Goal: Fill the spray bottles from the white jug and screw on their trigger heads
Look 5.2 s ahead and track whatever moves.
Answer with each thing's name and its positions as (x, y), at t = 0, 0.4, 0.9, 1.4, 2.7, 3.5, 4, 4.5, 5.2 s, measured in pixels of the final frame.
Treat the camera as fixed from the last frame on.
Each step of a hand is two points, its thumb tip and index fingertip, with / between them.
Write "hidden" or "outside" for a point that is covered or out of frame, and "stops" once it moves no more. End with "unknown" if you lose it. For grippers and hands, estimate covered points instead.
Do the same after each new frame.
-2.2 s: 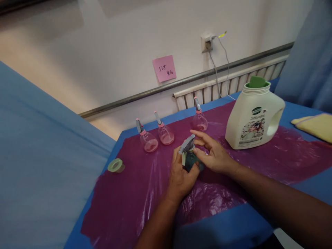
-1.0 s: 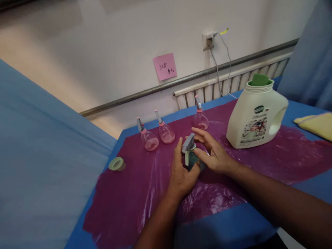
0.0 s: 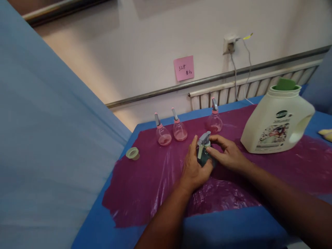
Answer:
teal spray bottle: (205, 155) (207, 159) (203, 158) (194, 125) stops
clear pink spray bottle: (215, 122) (215, 122) (215, 122) (215, 122) (209, 135) (205, 154) stops
pink and grey trigger head: (214, 104) (214, 104) (214, 104) (214, 104) (212, 111) (202, 136) (205, 140) (208, 140) (202, 138)
left hand: (211, 160)/(197, 136) (198, 157)/(193, 137) (188, 149)/(182, 137) (188, 148)/(182, 137) (200, 148)/(192, 136) (212, 157)/(206, 142) (212, 159)/(208, 143) (212, 161)/(208, 144) (213, 160)/(207, 146)
right hand: (206, 149)/(204, 141) (203, 150)/(204, 141) (201, 146)/(201, 142) (189, 116)/(196, 114) (206, 122)/(210, 118) (204, 145)/(206, 128) (204, 147)/(207, 125) (201, 152)/(205, 128) (201, 159)/(205, 131)

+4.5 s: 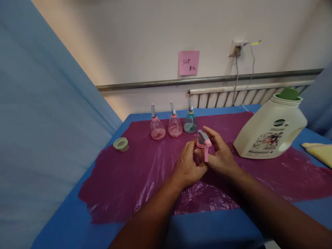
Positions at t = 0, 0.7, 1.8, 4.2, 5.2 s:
clear pink spray bottle: (199, 155) (199, 153) hidden (198, 148) (199, 149)
pink and grey trigger head: (204, 140) (199, 137) hidden (127, 181) (127, 181)
white jug with green spout: (271, 129) (271, 129) (271, 129) (265, 131) (263, 135)
right hand: (196, 152)/(203, 128) (196, 159)/(205, 130) unknown

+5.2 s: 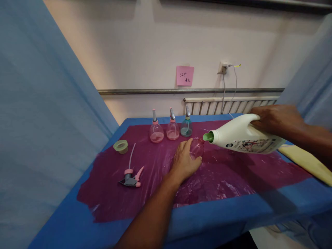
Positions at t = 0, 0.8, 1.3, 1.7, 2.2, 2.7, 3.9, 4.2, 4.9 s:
white jug with green spout: (246, 136) (249, 132) (249, 132) (249, 130) (249, 129) stops
right hand: (251, 121)/(256, 121) (254, 117)/(260, 116) (253, 115)/(257, 115) (253, 115)/(257, 114) (252, 113)/(257, 112) (252, 113)/(256, 112) (253, 112)/(256, 111) (253, 111)/(256, 111) (253, 109)/(256, 109)

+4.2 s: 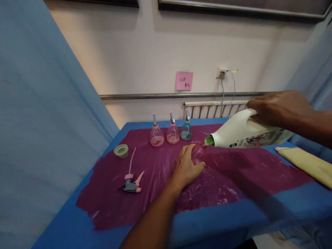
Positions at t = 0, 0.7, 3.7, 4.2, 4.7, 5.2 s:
pink and grey trigger head: (131, 185) (131, 185) (138, 189) (187, 153) (223, 115) (221, 108)
white jug with green spout: (248, 131) (248, 130) (253, 138) stops
left hand: (201, 163)/(196, 145) (200, 162)/(196, 145) (143, 192)/(139, 179) (189, 162)/(183, 147) (240, 112)/(224, 106) (224, 120)/(216, 116)
right hand: (252, 114)/(255, 114) (252, 112)/(255, 113) (263, 170)/(260, 166) (206, 150)/(204, 132) (213, 126)/(215, 122) (216, 119)/(215, 119)

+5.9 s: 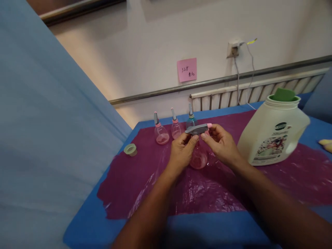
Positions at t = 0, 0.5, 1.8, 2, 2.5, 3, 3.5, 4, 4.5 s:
pink and grey trigger head: (198, 129) (196, 133) (198, 135) (198, 135) (200, 136) (200, 138) stops
left hand: (200, 135)/(200, 134) (198, 140)/(197, 135) (196, 143)/(199, 139) (197, 143)/(199, 140) (200, 148)/(193, 141) (198, 150)/(193, 142) (199, 147)/(194, 142) (197, 148)/(198, 143) (198, 148)/(194, 143)
right hand: (201, 134)/(203, 131) (202, 136)/(201, 130) (198, 155)/(194, 141) (198, 151)/(197, 129) (195, 143)/(194, 138) (193, 146)/(197, 140) (194, 144)/(195, 138) (194, 144)/(196, 139) (194, 143)/(193, 141)

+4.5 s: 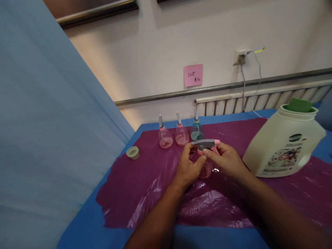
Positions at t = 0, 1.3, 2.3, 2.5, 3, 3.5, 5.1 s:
left hand: (205, 155)/(200, 148) (206, 151)/(202, 147) (206, 154)/(202, 149) (204, 154)/(204, 146) (204, 155)/(203, 149) (171, 165)/(169, 153) (159, 146)/(155, 143)
right hand: (202, 150)/(200, 147) (208, 147)/(213, 156) (209, 149)/(208, 155) (208, 149)/(206, 153) (207, 150)/(206, 148) (211, 150)/(208, 149) unknown

